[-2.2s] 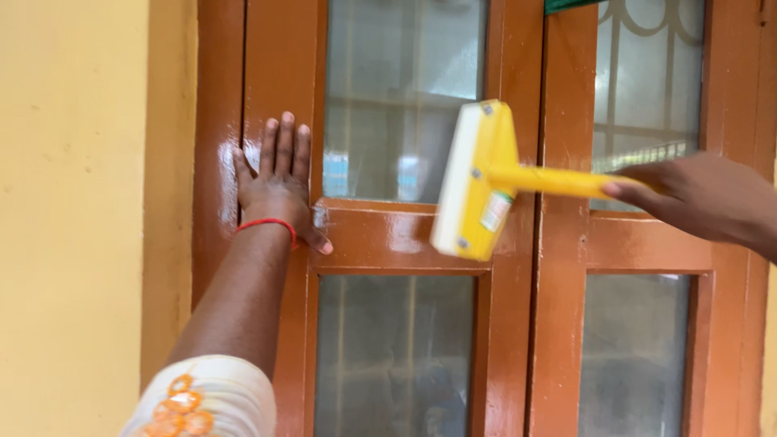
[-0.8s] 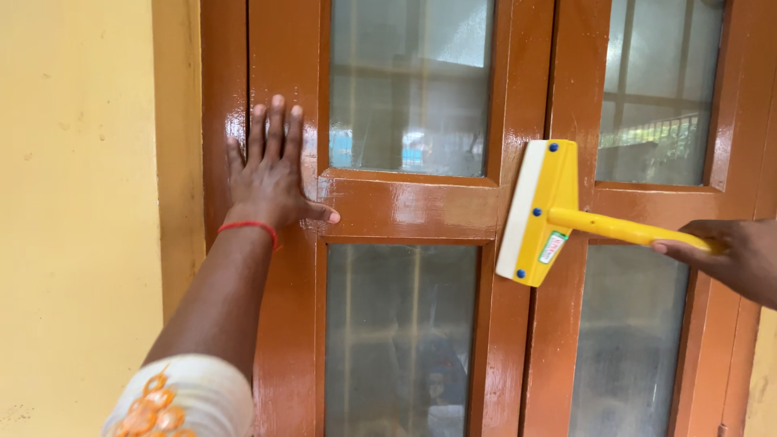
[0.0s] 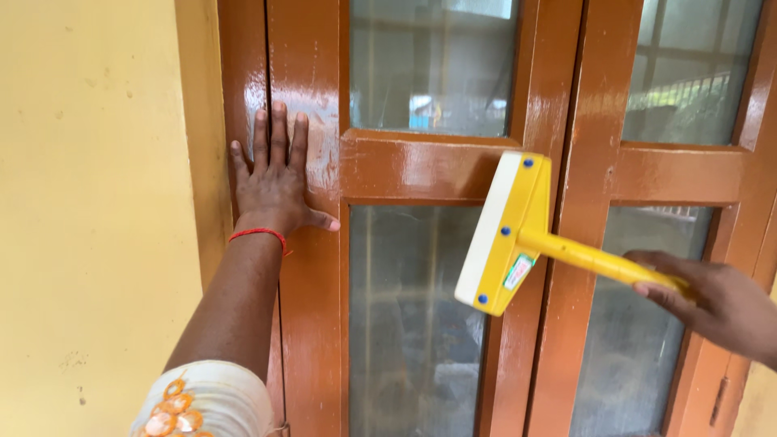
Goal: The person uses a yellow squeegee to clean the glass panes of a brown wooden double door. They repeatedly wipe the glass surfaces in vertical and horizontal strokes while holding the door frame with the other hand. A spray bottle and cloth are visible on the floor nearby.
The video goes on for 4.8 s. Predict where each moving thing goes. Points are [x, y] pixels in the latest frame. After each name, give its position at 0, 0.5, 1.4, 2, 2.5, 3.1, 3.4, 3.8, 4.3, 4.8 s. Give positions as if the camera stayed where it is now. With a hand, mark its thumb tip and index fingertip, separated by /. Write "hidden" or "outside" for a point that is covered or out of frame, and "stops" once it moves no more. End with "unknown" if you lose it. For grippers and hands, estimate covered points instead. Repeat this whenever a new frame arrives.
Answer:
yellow squeegee: [535, 240] [525, 291] [417, 275] [425, 276] [496, 283] [494, 281] [408, 276] [450, 286] [480, 292] [469, 271]
left hand: [335, 235]/[299, 114] [333, 269]/[299, 145] [330, 273]/[295, 153] [334, 273]/[300, 157] [335, 276]/[297, 161] [329, 300]/[308, 187] [330, 304]/[311, 188] [320, 247]/[303, 175] [338, 307]/[309, 199] [335, 329]/[323, 224]
right hand: [635, 293]/[630, 258] [613, 327]/[602, 290] [506, 288]/[493, 256] [509, 292]/[495, 259] [581, 314]/[566, 275] [581, 312]/[569, 274] [491, 300]/[483, 265] [520, 311]/[512, 274] [546, 320]/[535, 281] [532, 310]/[532, 277]

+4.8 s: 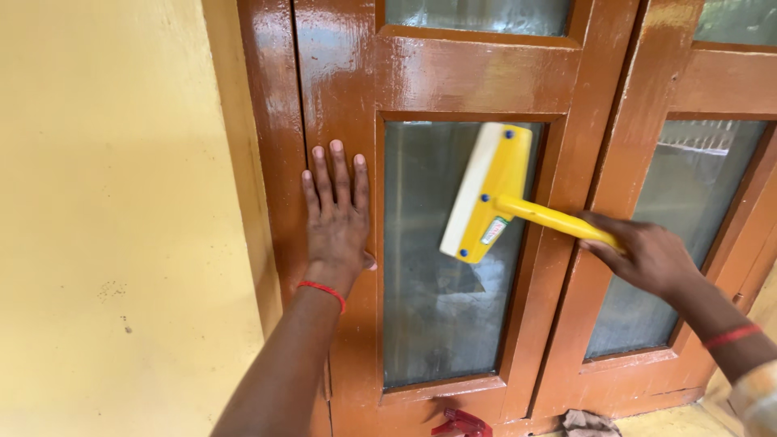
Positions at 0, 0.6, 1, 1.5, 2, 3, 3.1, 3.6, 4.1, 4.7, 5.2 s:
yellow squeegee: [511, 206] [483, 209] [475, 248] [485, 199] [480, 201] [497, 254] [495, 216] [481, 287] [483, 295] [487, 320] [483, 359]
left hand: [370, 266]/[356, 155] [385, 236]/[364, 185] [375, 240]/[363, 191] [374, 241]/[364, 194] [374, 242]/[368, 198] stops
right hand: [580, 248]/[582, 213] [512, 309]/[521, 269] [488, 335]/[506, 300] [496, 310]/[513, 275] [492, 310]/[510, 277] [511, 343]/[527, 305] [512, 322]/[529, 285] [497, 380]/[513, 344] [501, 383]/[516, 348] [508, 418]/[524, 381] outside/[525, 409]

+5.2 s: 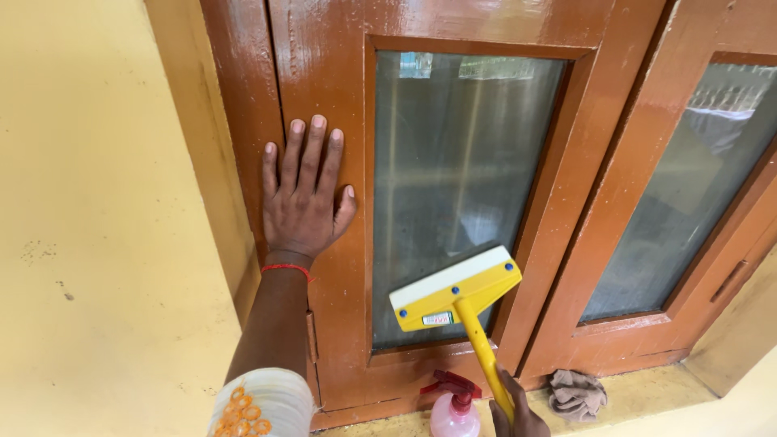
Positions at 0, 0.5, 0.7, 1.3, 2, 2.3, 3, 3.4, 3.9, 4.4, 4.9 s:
yellow squeegee: [465, 311] [451, 342] [474, 296] [455, 318] [465, 207] [464, 280] [471, 168] [467, 166] [466, 175] [461, 139] [572, 109]
left hand: [345, 188]/[336, 132] [341, 188]/[333, 131] [343, 187]/[335, 131] [342, 187]/[335, 130] [341, 187]/[334, 131] [342, 188]/[335, 132] [335, 187]/[327, 131] [333, 185]/[323, 130] [331, 187]/[323, 133] [326, 189]/[316, 135] [321, 182]/[310, 138]
right hand: [491, 397]/[504, 361] [488, 386]/[501, 350] [495, 368]/[512, 330] [496, 387]/[505, 349] [490, 312]/[504, 276] [486, 358]/[503, 319] [486, 288]/[506, 250] [478, 287]/[501, 247] [463, 281]/[493, 241] [445, 260]/[486, 208] [567, 248]/[608, 202]

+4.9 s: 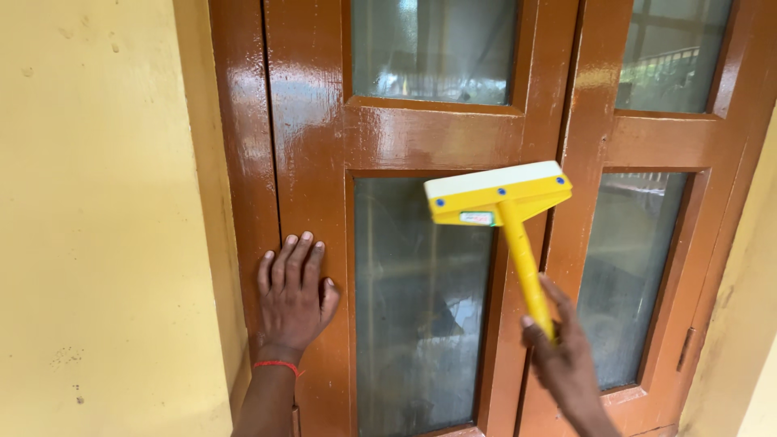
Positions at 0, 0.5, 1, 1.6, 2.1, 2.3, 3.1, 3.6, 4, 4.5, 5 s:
yellow squeegee: [509, 216] [521, 206] [600, 170] [656, 192] [714, 194] [721, 159] [721, 203] [744, 218] [709, 198] [747, 156] [752, 93]
left hand: [325, 280]/[318, 245] [379, 169]/[361, 124] [396, 170]/[367, 115] [573, 199]/[569, 119] [609, 214]/[618, 118] [603, 220]/[608, 127] [604, 226]/[601, 133] [603, 228]/[600, 133] [606, 224]/[607, 133] [617, 178]/[608, 119] [640, 121]/[624, 65]
right hand: [525, 320]/[549, 281] [534, 295]/[559, 260] [604, 274]/[627, 234] [678, 270]/[694, 233] [735, 267]/[751, 234] [743, 241]/[755, 208] [771, 282]/[771, 250] outside [747, 268]/[752, 239] [773, 240]/outside outside

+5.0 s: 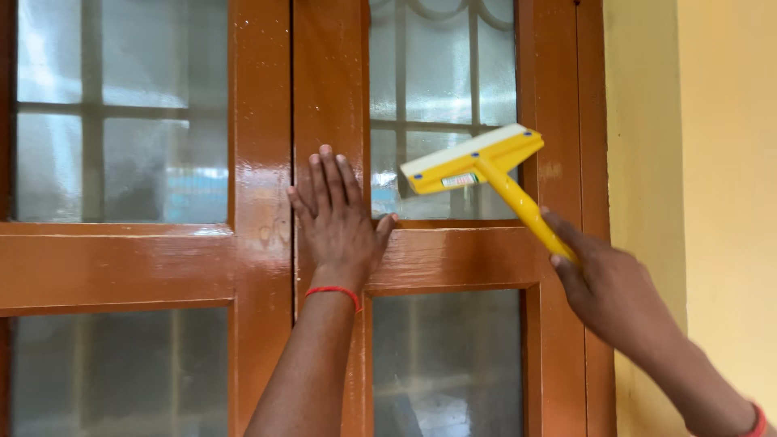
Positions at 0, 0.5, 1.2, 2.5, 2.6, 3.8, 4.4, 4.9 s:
yellow squeegee: [490, 171] [470, 164] [433, 41] [327, 80] [338, 112] [256, 64] [227, 187] [185, 149]
left hand: [394, 215]/[341, 153] [368, 214]/[332, 166] [347, 159]/[335, 134] [277, 146]/[244, 99] [287, 162]/[243, 106] [289, 225]/[198, 152] [229, 255]/[158, 171] [172, 258]/[66, 181]
right hand: [553, 258]/[549, 202] [528, 240]/[523, 194] [469, 106]/[458, 58] [368, 166]/[368, 118] [382, 199]/[384, 151] [303, 141]/[297, 89] [298, 284]/[284, 222] [241, 241]/[235, 180]

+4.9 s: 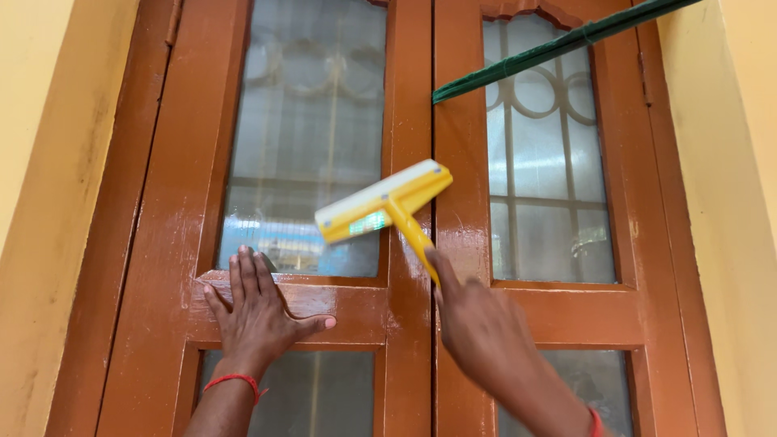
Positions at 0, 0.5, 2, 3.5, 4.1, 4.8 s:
yellow squeegee: [398, 214] [392, 213] [385, 150] [529, 175] [533, 115] [602, 220]
left hand: [337, 327]/[257, 251] [330, 322]/[257, 249] [329, 322]/[267, 255] [477, 330]/[431, 227] [509, 281]/[446, 217] [511, 262]/[484, 217]
right hand: [443, 298]/[437, 241] [434, 294]/[435, 239] [396, 220]/[409, 180] [557, 239]/[561, 201] [564, 162]/[565, 134] [672, 287]/[663, 245]

